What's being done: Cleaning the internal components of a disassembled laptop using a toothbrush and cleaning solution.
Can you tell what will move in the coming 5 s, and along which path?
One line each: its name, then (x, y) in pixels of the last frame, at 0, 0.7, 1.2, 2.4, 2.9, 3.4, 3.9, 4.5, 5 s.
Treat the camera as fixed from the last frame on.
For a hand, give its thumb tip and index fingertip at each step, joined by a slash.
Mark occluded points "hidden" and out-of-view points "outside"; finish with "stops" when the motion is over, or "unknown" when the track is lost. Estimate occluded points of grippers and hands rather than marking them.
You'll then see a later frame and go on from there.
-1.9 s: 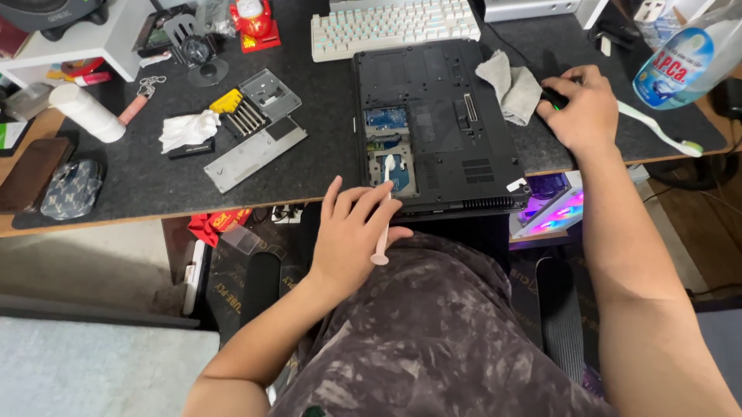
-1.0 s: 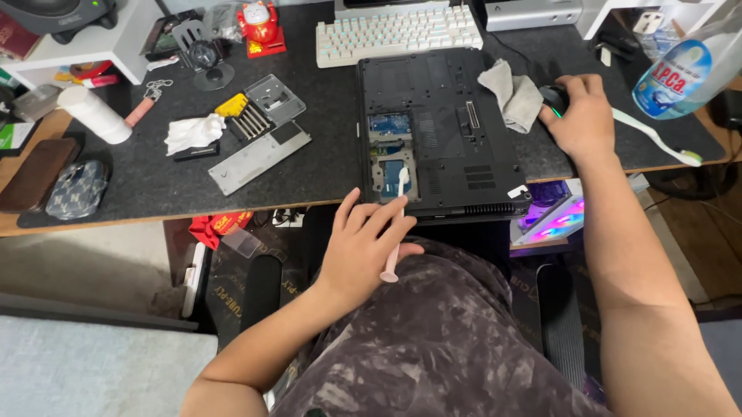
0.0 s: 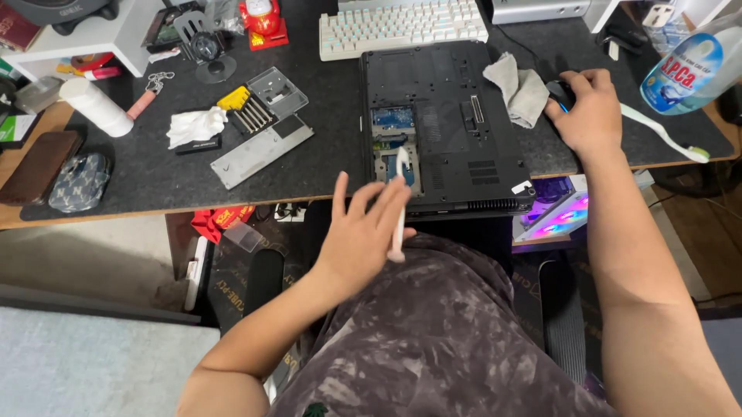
pink and white toothbrush: (400, 206) (397, 207) (406, 211) (401, 208) (400, 205) (400, 209) (400, 207) (409, 224) (405, 216)
left hand: (416, 233)/(408, 192) (407, 221)/(411, 199) (413, 224)/(419, 198) (411, 234)/(420, 206) (412, 228)/(418, 204) (410, 229)/(416, 204) (412, 232)/(417, 208) (416, 238)/(417, 219) (415, 234)/(414, 220)

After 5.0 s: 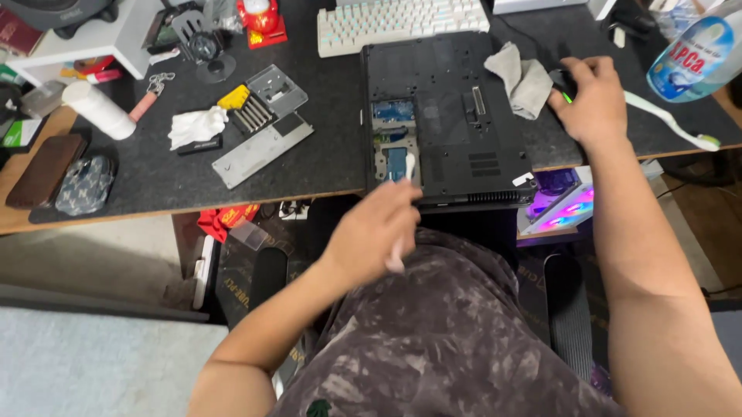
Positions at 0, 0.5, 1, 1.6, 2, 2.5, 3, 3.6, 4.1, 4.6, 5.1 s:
pink and white toothbrush: (402, 214) (398, 213) (398, 204) (413, 228) (412, 215) (432, 188) (450, 156) (459, 178) (427, 204) (415, 192) (412, 202)
left hand: (413, 231)/(411, 217) (410, 229)/(408, 217) (406, 226)/(406, 211) (419, 236)/(416, 223) (421, 236)/(420, 219) (436, 201)/(419, 138) (399, 216)/(380, 178) (417, 229)/(408, 194) (412, 228)/(405, 195) (407, 224)/(389, 184) (421, 220)/(417, 185)
right hand: (550, 95)/(561, 65) (546, 92)/(553, 71) (549, 95)/(552, 72) (554, 93)/(561, 63) (551, 89)/(566, 57) (430, 230)/(429, 179) (457, 162)/(457, 159) (458, 185)/(455, 183) (435, 208)/(429, 207) (426, 204)/(424, 201) (405, 224)/(413, 207)

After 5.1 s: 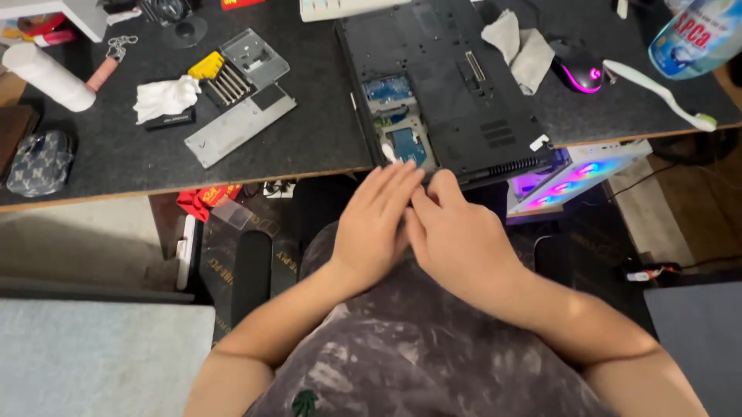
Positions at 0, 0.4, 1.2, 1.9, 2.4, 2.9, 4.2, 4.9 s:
pink and white toothbrush: (414, 189) (385, 201) (396, 208) stops
left hand: (421, 208)/(419, 171) (405, 201)/(406, 189) (409, 210)/(413, 198) (407, 214)/(413, 200) (406, 214)/(412, 200) (406, 216)/(411, 201) (414, 206)/(418, 188) (402, 205)/(408, 187)
right hand: (407, 212)/(415, 195) (537, 65)/(567, 29) (556, 70)/(555, 54) (556, 71)/(569, 45) (556, 69)/(554, 54) (559, 68)/(571, 38) (558, 72)/(564, 49) (559, 74)/(572, 44)

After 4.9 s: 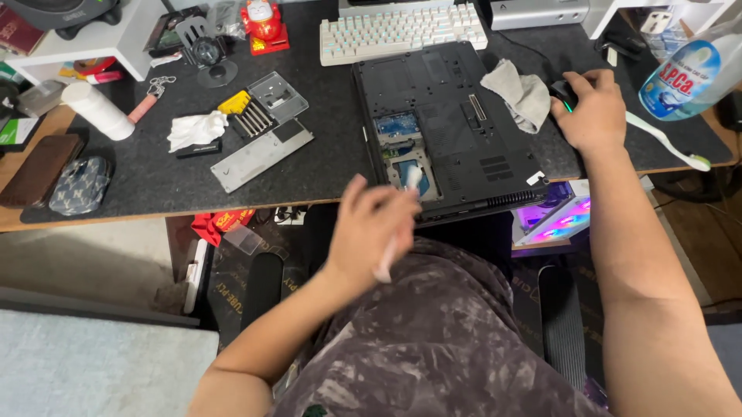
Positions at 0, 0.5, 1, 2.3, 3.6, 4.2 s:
pink and white toothbrush: (399, 225) (392, 212) (390, 212) (392, 214) (429, 209) (455, 150)
left hand: (406, 219)/(411, 202) (402, 207)/(406, 196) (399, 211)/(403, 199) (401, 211)/(405, 199) (451, 206)/(410, 150) (408, 224)/(411, 197)
right hand: (554, 103)/(565, 77) (552, 101)/(561, 79) (550, 103)/(557, 85) (552, 104)/(558, 84) (433, 220)/(427, 181) (462, 151)/(454, 147)

